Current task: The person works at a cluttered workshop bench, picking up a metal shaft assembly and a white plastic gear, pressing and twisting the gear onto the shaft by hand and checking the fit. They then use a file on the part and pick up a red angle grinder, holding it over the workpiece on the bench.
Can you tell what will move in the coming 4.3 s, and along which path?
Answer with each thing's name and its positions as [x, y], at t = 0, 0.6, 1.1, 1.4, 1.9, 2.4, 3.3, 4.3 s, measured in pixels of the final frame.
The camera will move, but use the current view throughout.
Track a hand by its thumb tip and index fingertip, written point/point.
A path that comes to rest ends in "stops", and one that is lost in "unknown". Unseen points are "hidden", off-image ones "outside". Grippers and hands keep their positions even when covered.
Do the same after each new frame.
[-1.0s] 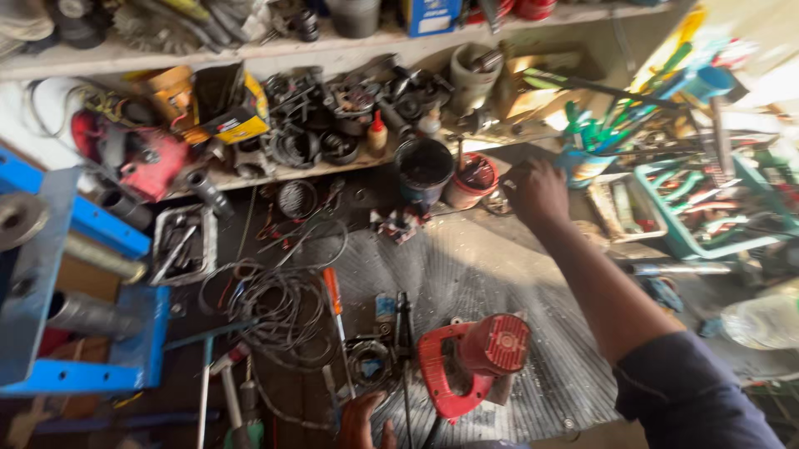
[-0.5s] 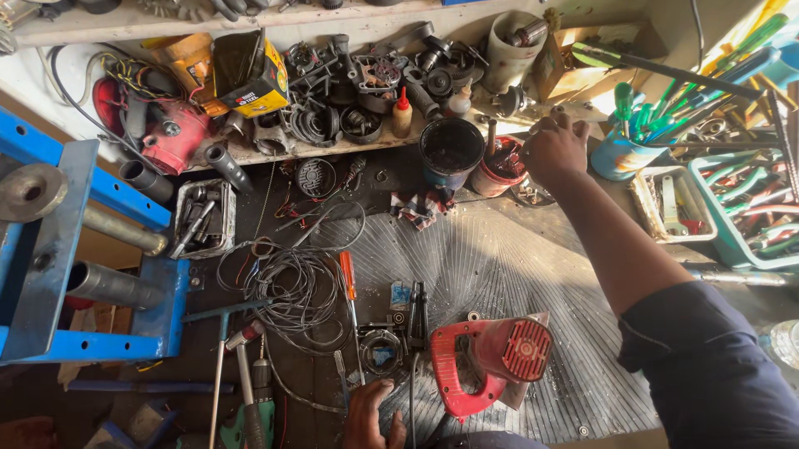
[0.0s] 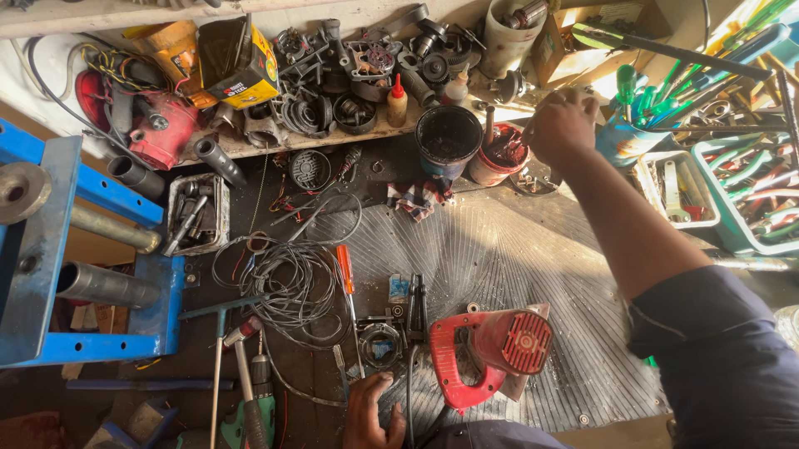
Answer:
thin metal shaft: hidden hidden hidden hidden [515, 182] [553, 276] [528, 353] [561, 359]
left hand: [397, 401]/[389, 373] [395, 405]/[391, 377] [396, 404]/[392, 376] [396, 403]/[393, 377] [395, 402]/[391, 376] [383, 374]/[380, 338] [419, 344]/[530, 352] [453, 335]/[509, 304]
right hand: [520, 131]/[525, 128] [518, 152]/[523, 151] [508, 179]/[510, 173] [511, 180]/[510, 178] [515, 175]/[518, 176] [565, 291]/[564, 281] [549, 380]/[547, 369] [572, 390]/[584, 388]

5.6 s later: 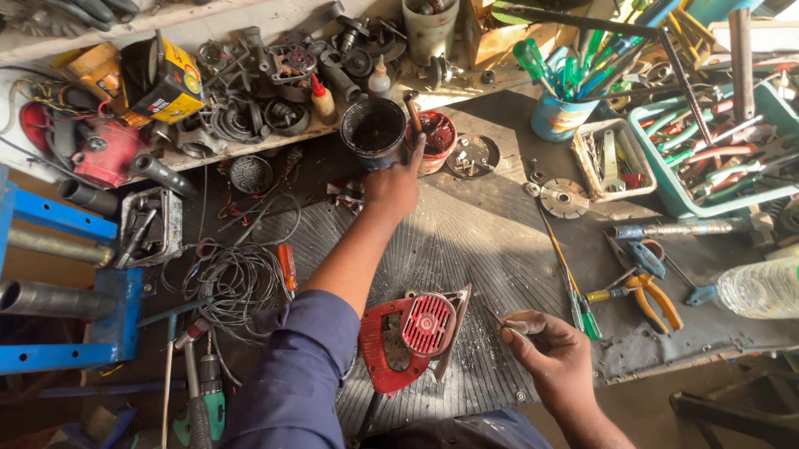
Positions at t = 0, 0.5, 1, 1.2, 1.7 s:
thin metal shaft: [494, 316] [500, 326] [494, 343] [446, 354] hidden
left hand: [409, 177]/[425, 125] [395, 176]/[410, 133] [369, 239]/[372, 197] [345, 311]/[335, 271] [297, 372]/[276, 341]
right hand: [508, 336]/[507, 327] [511, 349]/[511, 344] [508, 363]/[509, 350] [470, 370]/[468, 356] [410, 319]/[411, 304]

